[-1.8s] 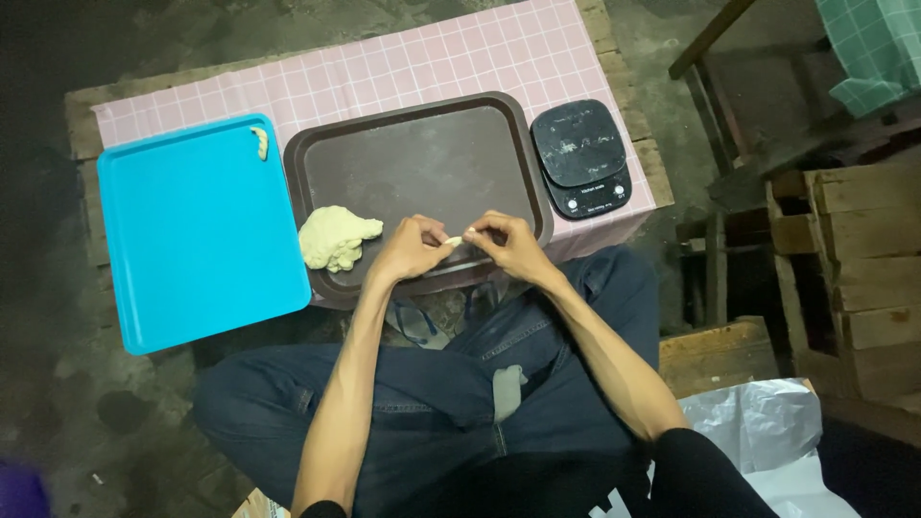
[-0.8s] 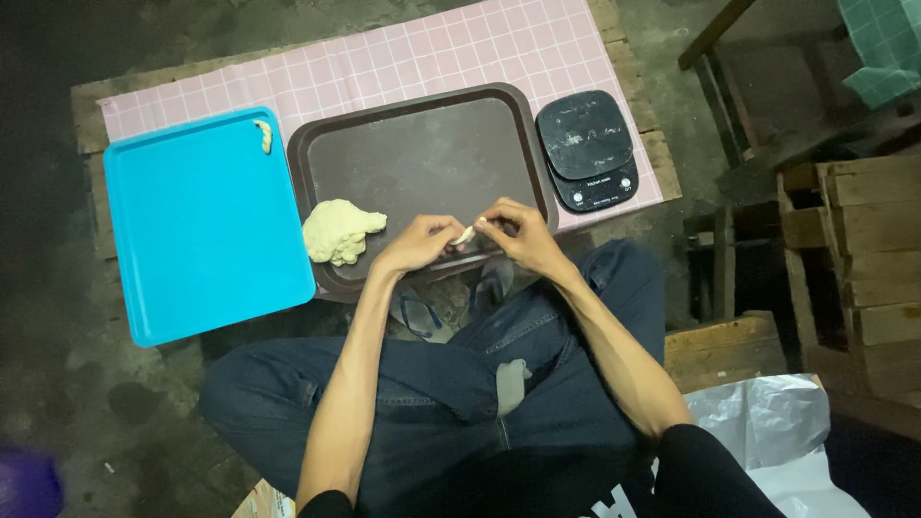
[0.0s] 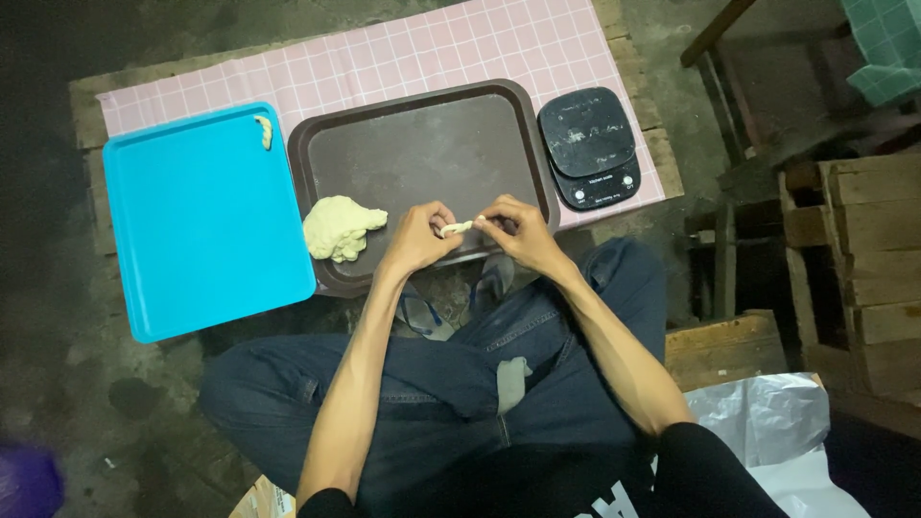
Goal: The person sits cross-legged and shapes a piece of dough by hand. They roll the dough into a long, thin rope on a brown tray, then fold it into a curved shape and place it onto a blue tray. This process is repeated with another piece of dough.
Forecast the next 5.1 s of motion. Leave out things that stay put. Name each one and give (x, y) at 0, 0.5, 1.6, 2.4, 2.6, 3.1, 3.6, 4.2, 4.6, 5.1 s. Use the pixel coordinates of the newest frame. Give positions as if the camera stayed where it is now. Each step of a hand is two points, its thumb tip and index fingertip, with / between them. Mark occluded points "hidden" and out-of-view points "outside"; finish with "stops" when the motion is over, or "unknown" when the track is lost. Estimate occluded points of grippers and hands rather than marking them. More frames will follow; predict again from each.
small twisted dough strip: (456, 227) (458, 227) (471, 222) (479, 221) (476, 230) (469, 226) (472, 216) stops
left hand: (458, 238)/(454, 228) (457, 237)/(453, 236) (470, 231)/(460, 215) (471, 226)/(471, 234) (469, 224)/(473, 238) (470, 238)/(462, 218) (472, 226)/(463, 216) (453, 206)/(468, 224) (475, 224)/(485, 223) (475, 230)/(478, 223)

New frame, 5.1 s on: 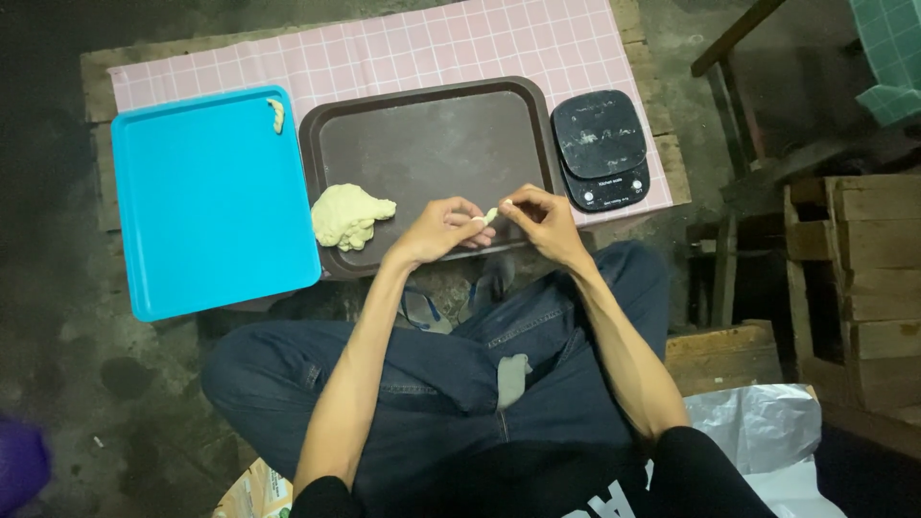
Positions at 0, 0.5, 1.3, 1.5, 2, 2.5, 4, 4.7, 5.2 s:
small twisted dough strip: (488, 216) (488, 208) (353, 163) (288, 139) (267, 124) (264, 122) hidden (257, 115) (258, 114)
left hand: (484, 225)/(487, 219) (479, 204)/(484, 203) (365, 178)/(359, 156) (280, 146)/(286, 140) (269, 131)/(266, 134) (264, 127)/(261, 134) (270, 136)/(265, 125) (271, 135)/(264, 130) (259, 127)/(268, 133)
right hand: (497, 207)/(496, 206) (498, 207)/(497, 204) (356, 150)/(361, 147) (285, 133)/(289, 131) (258, 109)/(273, 104) (258, 103)/(262, 102) (258, 108)/(254, 91) (238, 100)/(246, 94) (248, 97)/(250, 86)

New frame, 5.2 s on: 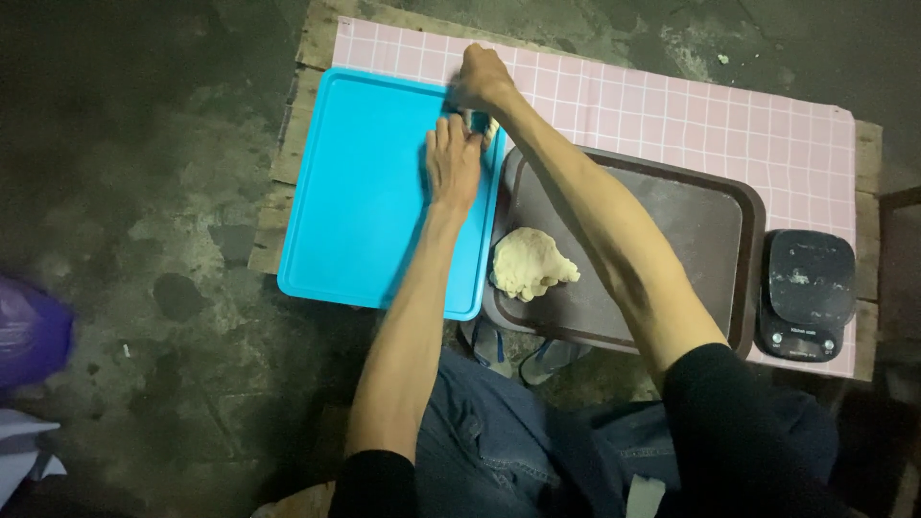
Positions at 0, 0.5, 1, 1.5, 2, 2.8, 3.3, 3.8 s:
left hand: (471, 135)/(476, 144) (469, 145)/(480, 141) (463, 152)/(453, 148) (475, 141)/(465, 136) (465, 151)/(466, 147) (477, 139)/(470, 143) (477, 139)/(471, 146) (476, 139)/(472, 137)
right hand: (458, 94)/(467, 85) (450, 101)/(451, 94) (464, 127)/(478, 98) (482, 137)/(490, 112) (490, 145)/(492, 148) (518, 115)/(495, 113) (499, 129)/(473, 119) (489, 133)/(485, 119)

